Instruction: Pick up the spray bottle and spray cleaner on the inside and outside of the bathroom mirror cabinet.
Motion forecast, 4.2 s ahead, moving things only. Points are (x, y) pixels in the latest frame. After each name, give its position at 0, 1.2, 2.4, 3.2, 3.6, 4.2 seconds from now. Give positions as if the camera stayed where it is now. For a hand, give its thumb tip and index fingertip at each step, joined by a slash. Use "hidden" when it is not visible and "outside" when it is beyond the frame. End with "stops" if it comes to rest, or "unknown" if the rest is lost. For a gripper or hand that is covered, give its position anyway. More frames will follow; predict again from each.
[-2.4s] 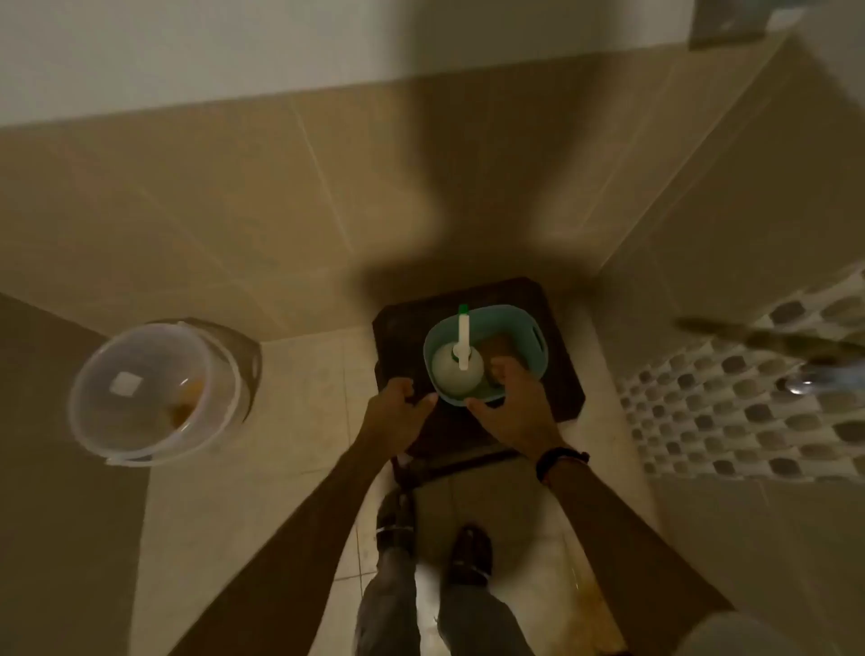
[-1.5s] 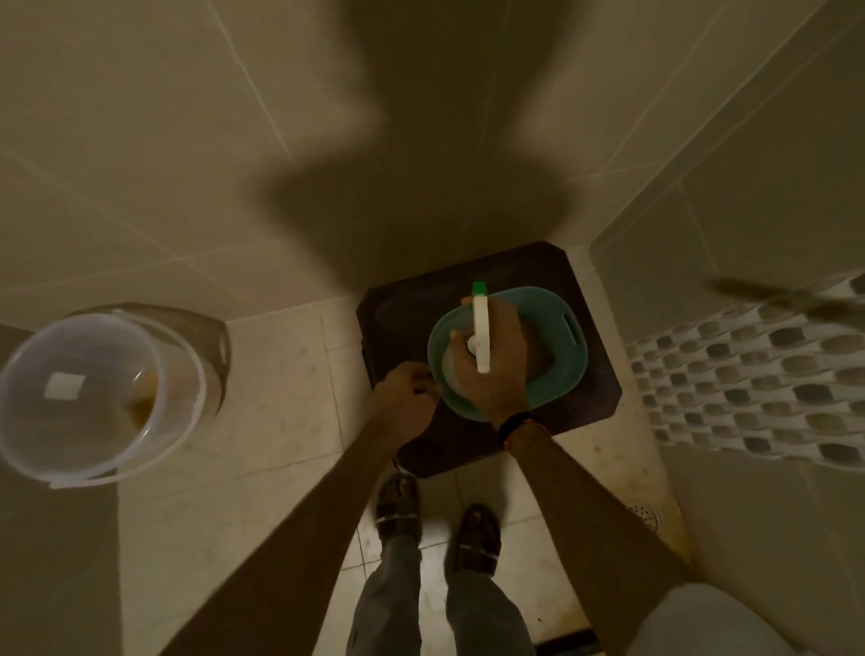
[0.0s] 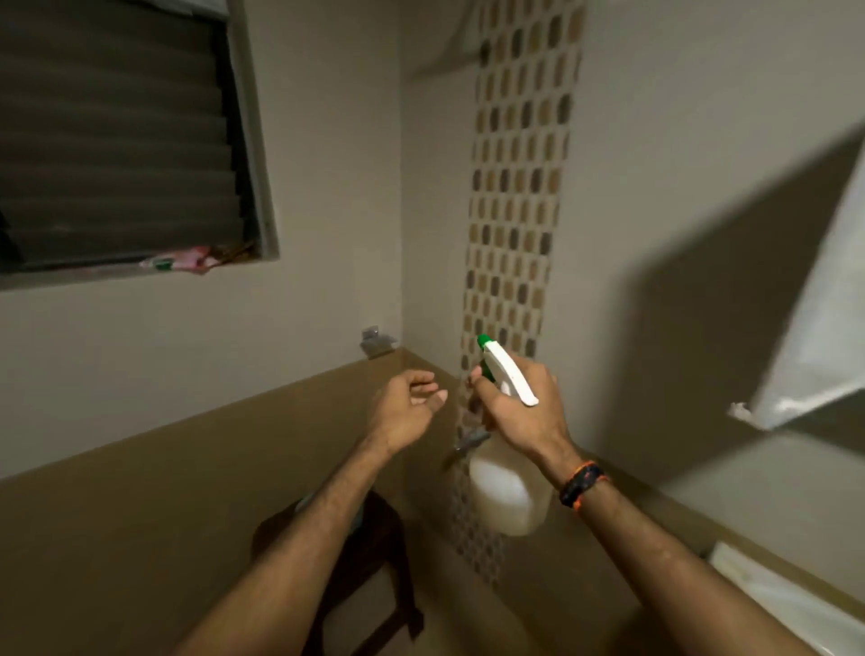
white spray bottle with green nozzle: (508, 463) outside outside outside outside outside
left hand: (443, 397)/(433, 382) (771, 307)/(767, 333) (768, 313)/(780, 337) (836, 247)/(810, 260) (843, 146)/(816, 161) (831, 152)/(800, 161)
right hand: (475, 372)/(484, 387) outside outside outside outside outside

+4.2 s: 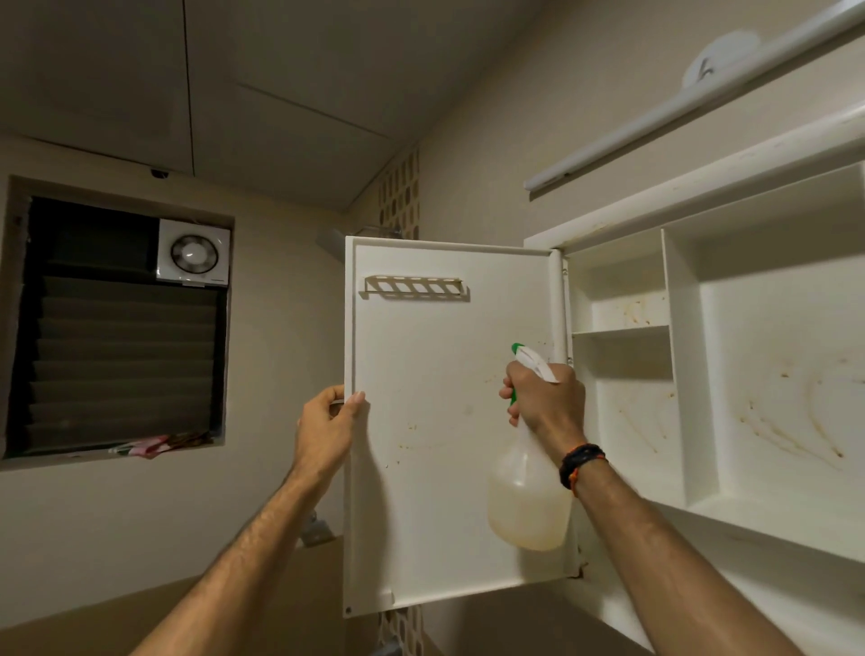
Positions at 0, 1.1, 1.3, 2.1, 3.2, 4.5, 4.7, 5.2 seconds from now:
white spray bottle with green nozzle: (530, 476) (495, 414) (555, 404) (623, 349) (806, 466) (667, 464) (675, 532) (670, 604)
left hand: (356, 391)/(360, 394) (358, 390)/(352, 387) (379, 362)/(363, 336) (550, 341)/(542, 315) (593, 390)/(581, 360) (572, 416)/(562, 384) (570, 423)/(562, 390) (571, 440)/(564, 407)
right hand: (514, 370)/(504, 382) (478, 315)/(469, 326) (531, 301)/(524, 316) (579, 248)/(582, 274) (731, 317)/(731, 341) (623, 345)/(631, 365) (622, 401)/(633, 422) (630, 470)/(638, 494)

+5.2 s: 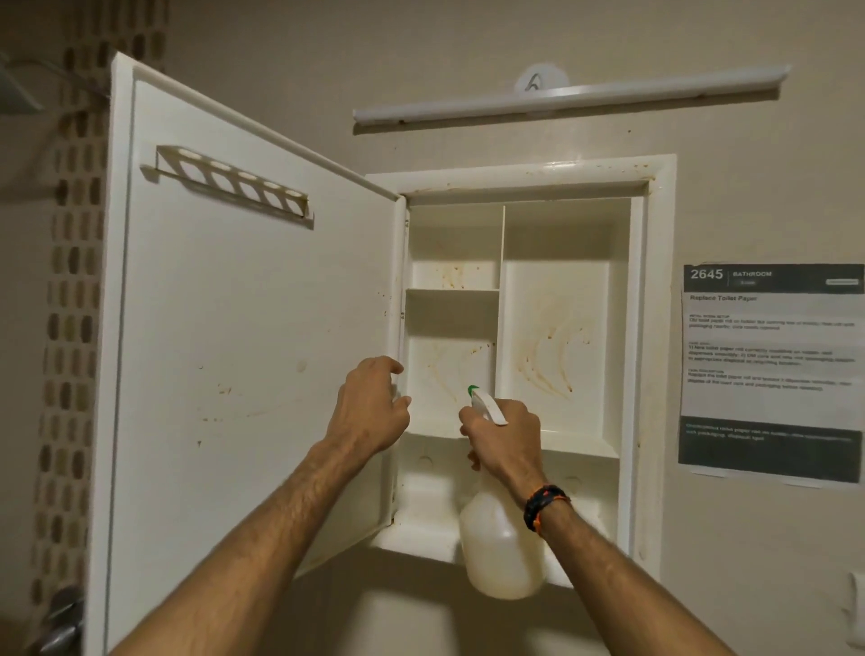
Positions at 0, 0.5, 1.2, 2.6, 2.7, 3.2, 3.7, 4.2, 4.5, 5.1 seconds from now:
white spray bottle with green nozzle: (500, 521) outside outside outside outside (705, 598) (662, 616) outside outside outside
left hand: (407, 395)/(398, 362) (396, 460)/(392, 423) (397, 479)/(392, 443) (570, 483)/(575, 442) (566, 476)/(571, 432) (561, 471)/(567, 437) (559, 478)/(564, 439) (507, 548)/(498, 505) outside/(385, 641) outside
right hand: (469, 416)/(470, 436) (460, 544)/(465, 565) (490, 562)/(500, 595) (677, 532)/(673, 560) (683, 507)/(676, 534) (677, 464)/(668, 487) (630, 483)/(629, 505) (569, 540)/(567, 562) outside outside

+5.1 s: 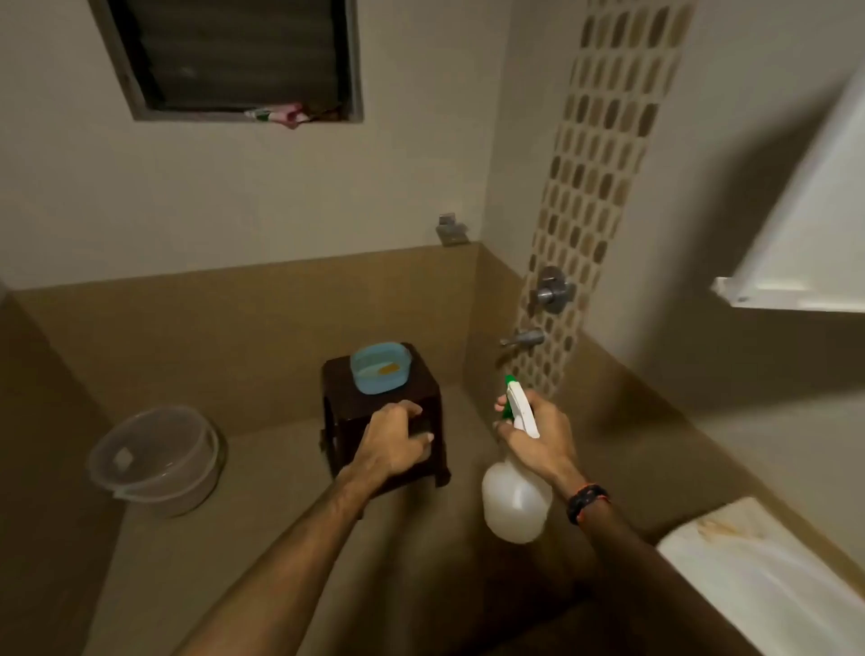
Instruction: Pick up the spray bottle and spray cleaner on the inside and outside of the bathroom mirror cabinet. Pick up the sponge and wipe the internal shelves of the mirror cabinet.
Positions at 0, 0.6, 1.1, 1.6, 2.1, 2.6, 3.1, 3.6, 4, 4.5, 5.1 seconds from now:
white spray bottle with green nozzle: (516, 479) (394, 370) (380, 333) (364, 349) (366, 353) stops
yellow sponge pad: (388, 368) (388, 368) (388, 368) (388, 368) (388, 368) (388, 368) (389, 374) (387, 353) (378, 311) (361, 278) (456, 250)
left hand: (434, 437)/(420, 408) (354, 365)/(344, 369) (356, 353)/(350, 357) (356, 371)/(352, 374) (357, 373)/(354, 372) (352, 370)/(349, 370) (352, 371)/(349, 370) (350, 360)/(349, 359) (355, 308)/(351, 313) (357, 275)/(358, 280) (452, 247)/(451, 243)
right hand: (503, 425)/(498, 407) (380, 345)/(386, 336) (370, 316)/(376, 310) (353, 340)/(365, 333) (355, 350)/(368, 344) (389, 363)/(388, 359) (387, 370)/(389, 368) (389, 353)/(393, 352) (382, 308)/(381, 308) (364, 277)/(365, 274) (459, 252)/(463, 244)

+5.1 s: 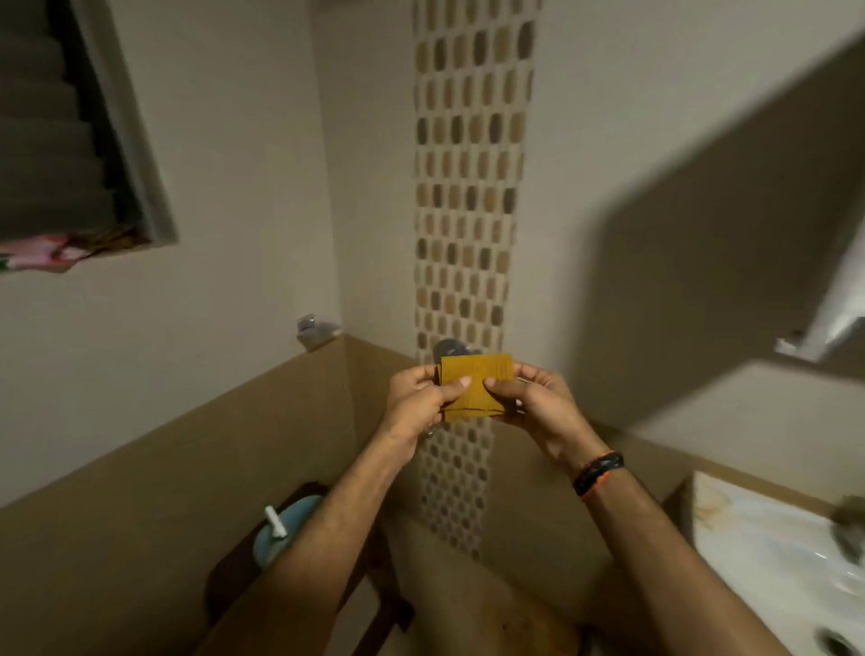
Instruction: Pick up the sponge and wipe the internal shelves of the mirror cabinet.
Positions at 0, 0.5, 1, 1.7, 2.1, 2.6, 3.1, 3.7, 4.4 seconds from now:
yellow sponge pad: (477, 385) outside outside outside outside outside outside outside outside
left hand: (468, 383)/(462, 379) outside outside outside outside outside outside outside outside
right hand: (484, 387)/(483, 376) outside outside outside outside outside outside outside outside

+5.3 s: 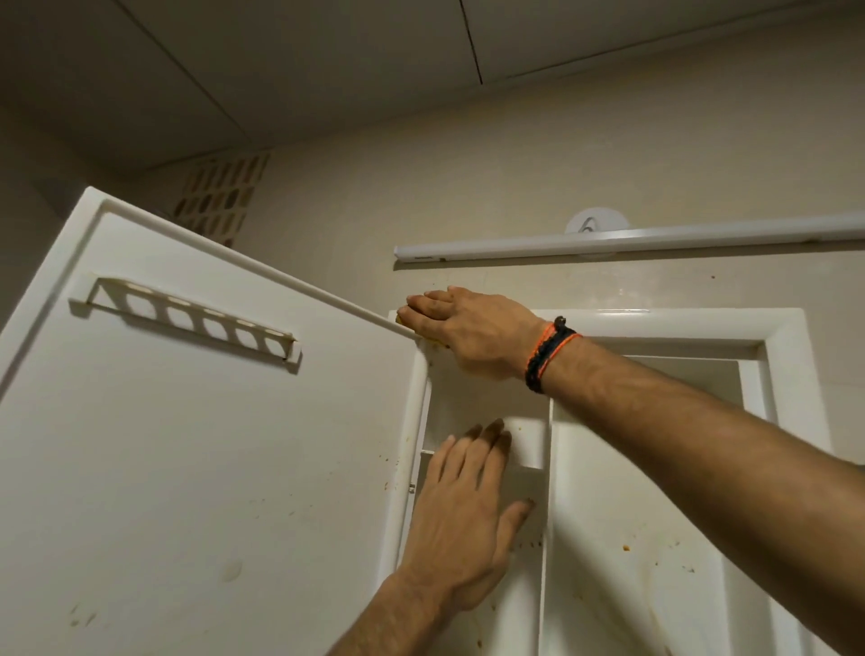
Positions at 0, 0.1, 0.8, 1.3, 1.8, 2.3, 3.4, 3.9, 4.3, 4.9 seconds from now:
yellow sponge pad: (422, 327) (435, 325) (654, 316) (611, 320) (642, 423) (585, 409) (585, 594) outside outside outside
left hand: (527, 497)/(507, 432) (528, 494)/(508, 441) (542, 490)/(523, 429) (543, 490)/(524, 434) (546, 491)/(521, 436) (544, 490)/(521, 444) (547, 547)/(518, 462) (552, 499)/(533, 457) (551, 500)/(531, 466) (549, 502)/(532, 468)
right hand: (440, 327)/(398, 299) (479, 335)/(428, 304) (720, 375)/(659, 287) (692, 358)/(617, 292) (674, 466)/(645, 378) (595, 456)/(570, 399) outside/(561, 566) outside outside outside

